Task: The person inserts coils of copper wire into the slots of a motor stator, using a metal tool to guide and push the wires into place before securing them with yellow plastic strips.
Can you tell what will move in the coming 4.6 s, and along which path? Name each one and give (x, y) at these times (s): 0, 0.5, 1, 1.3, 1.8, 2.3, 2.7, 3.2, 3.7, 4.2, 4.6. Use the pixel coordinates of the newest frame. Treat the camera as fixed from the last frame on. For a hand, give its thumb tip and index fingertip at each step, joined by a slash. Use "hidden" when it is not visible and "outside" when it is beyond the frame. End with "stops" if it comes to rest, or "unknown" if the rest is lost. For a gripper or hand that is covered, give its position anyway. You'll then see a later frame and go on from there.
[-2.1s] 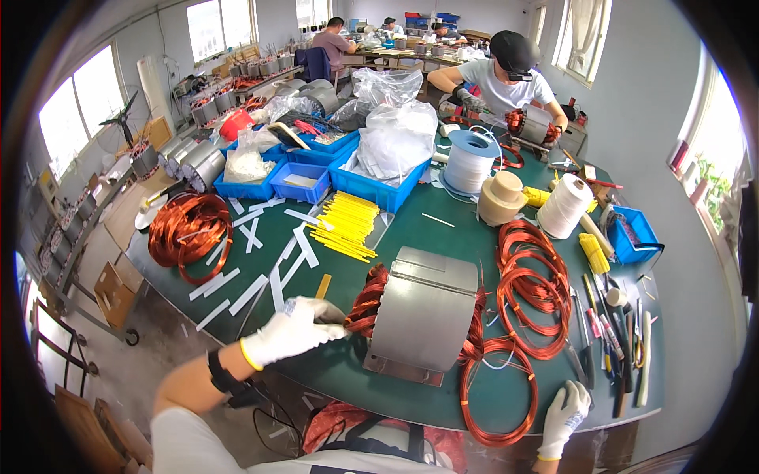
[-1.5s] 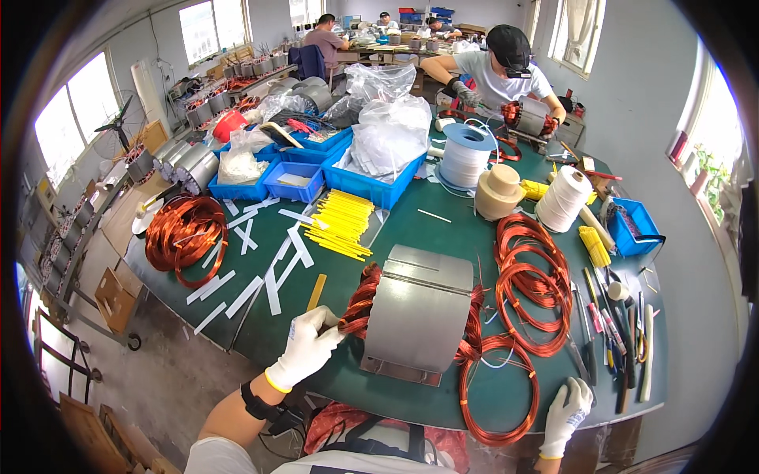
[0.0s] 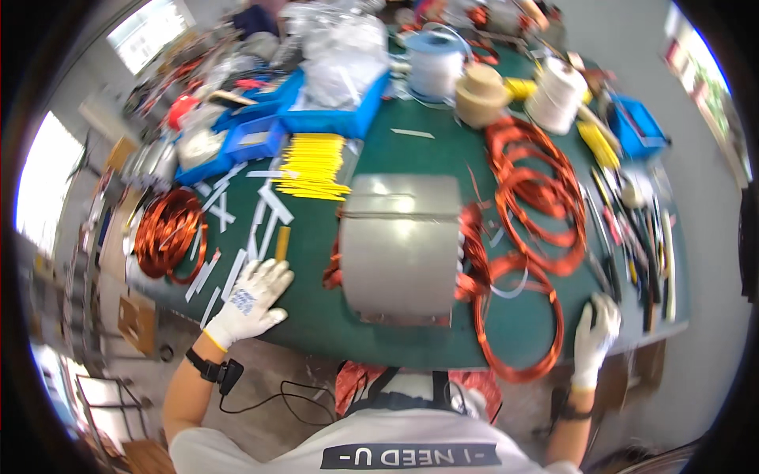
steel motor stator with copper windings: (401, 245) (373, 229) (362, 224) (380, 241) (415, 241) (424, 240) (421, 241) (417, 240) (418, 255) (365, 232) (373, 239)
left hand: (288, 317)/(287, 273) (335, 238)/(345, 251) (336, 234)/(343, 224) (347, 248)/(352, 232) (353, 254)/(343, 226) (384, 303)/(368, 264) (382, 315)/(364, 251) (380, 309)/(371, 219) (380, 288)/(374, 246) (333, 280)/(336, 250) (348, 261)/(345, 223)
right hand: (594, 308)/(599, 296) (466, 268)/(472, 268) (460, 240)/(481, 228) (464, 250)/(478, 233) (482, 257)/(494, 231) (456, 306)/(460, 265) (447, 325)/(461, 261) (436, 323)/(443, 235) (445, 305)/(445, 259) (602, 321)/(605, 315) (609, 323)/(614, 314)

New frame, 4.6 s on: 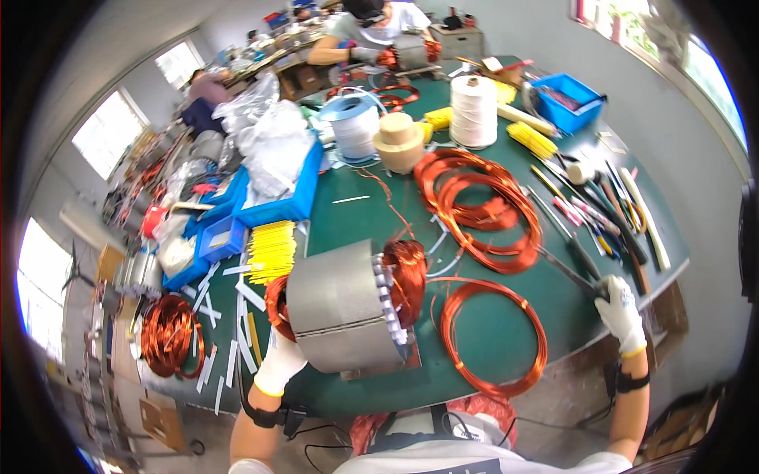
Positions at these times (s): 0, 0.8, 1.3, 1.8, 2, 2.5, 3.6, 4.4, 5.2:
steel motor stator with copper windings: (344, 305) (300, 320) (296, 335) (299, 329) (305, 323) (309, 307) hidden hidden hidden
flat metal blade tool: (572, 274) (465, 308) (453, 291) (431, 291) (430, 298) (411, 297) (556, 261) stops
black-handled metal pressing tool: (572, 238) (572, 238) (572, 238) (572, 238) (572, 238) (572, 238) (597, 232) (504, 272) (458, 295)
left hand: (321, 330)/(308, 298) (299, 328)/(291, 302) (308, 331)/(303, 308) (300, 332)/(294, 310) (298, 330)/(294, 309) (320, 290)/(316, 271) unknown
right hand: (600, 302)/(602, 291) (516, 325)/(497, 304) (493, 310)/(472, 294) (449, 306)/(433, 298) (450, 298)/(451, 304) (408, 307)/(425, 313) (593, 254)/(586, 236) (463, 305)/(437, 293) (494, 297)/(462, 294)

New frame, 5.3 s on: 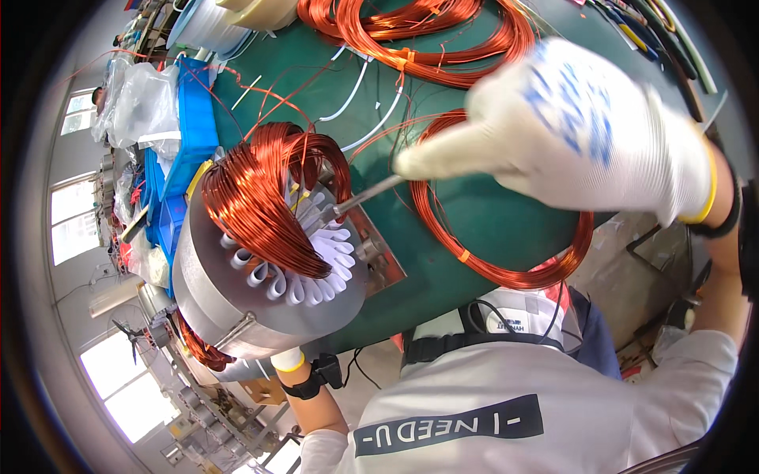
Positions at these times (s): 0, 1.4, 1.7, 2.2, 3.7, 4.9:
black-handled metal pressing tool: (406, 175) (477, 221) (421, 202) (454, 106) (376, 154) (376, 154)
right hand: (493, 151)/(421, 170) (493, 236)/(454, 228) (481, 204)/(415, 200) (521, 106)/(478, 74) unknown

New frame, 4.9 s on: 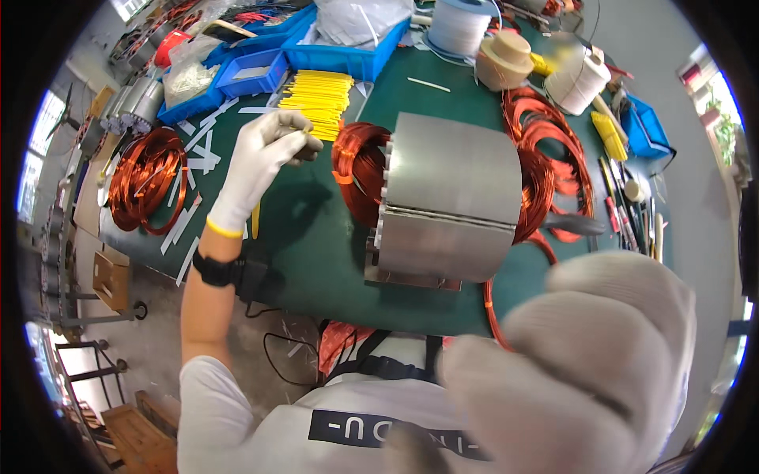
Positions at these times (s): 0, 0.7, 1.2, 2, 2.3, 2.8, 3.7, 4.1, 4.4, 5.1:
steel motor stator with copper windings: (446, 197) (446, 197) (446, 197) (446, 197) (446, 197) (446, 197) (441, 198) (447, 200) (443, 198) (374, 172)
black-handled metal pressing tool: (567, 223) (597, 189) hidden hidden (617, 235) (625, 241) hidden hidden hidden (610, 252)
thin yellow plastic strip: (302, 133) (313, 196) (367, 208) (361, 206) (361, 205) (383, 207) (382, 206) (388, 208) hidden hidden
flat tan pushing stick: (255, 219) (255, 219) (255, 219) (255, 219) (255, 219) (255, 219) (341, 209) (349, 210) (319, 211) (268, 213)
left hand: (298, 130)/(302, 129) (295, 216)/(301, 201) (345, 226)/(360, 211) (351, 201)/(354, 196) (343, 194)/(332, 229) (380, 193)/(374, 217) (327, 221)/(324, 209) (346, 206)/(342, 193) (357, 197)/(354, 178) (384, 270)/(354, 209)
right hand: (455, 318)/(405, 318) (575, 218)/(576, 232) (580, 219)/(594, 234) (596, 225)/(608, 240) (652, 261)/(642, 270) (642, 278)/(636, 282) (495, 153)/(468, 106) (495, 155)/(468, 118) (483, 143)/(457, 114) (552, 285)/(574, 266)

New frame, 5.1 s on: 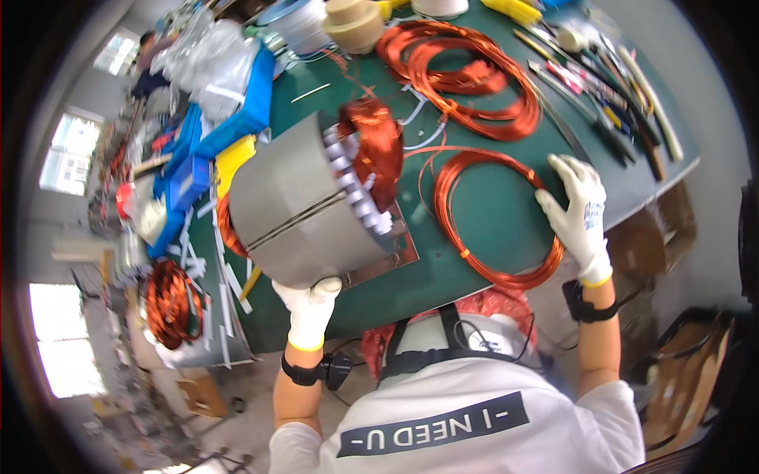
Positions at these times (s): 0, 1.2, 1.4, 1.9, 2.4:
steel motor stator with copper windings: (308, 199) (308, 199) (336, 197) (395, 153) (401, 153)
left hand: (338, 282)/(302, 242) (285, 230)/(289, 213) (279, 225)/(271, 210) (296, 232)/(308, 201) (298, 234)/(310, 203)
right hand: (543, 193)/(554, 159) (393, 164)/(426, 171) (417, 167)/(426, 153) (467, 180)/(446, 147) (477, 191)/(449, 160)

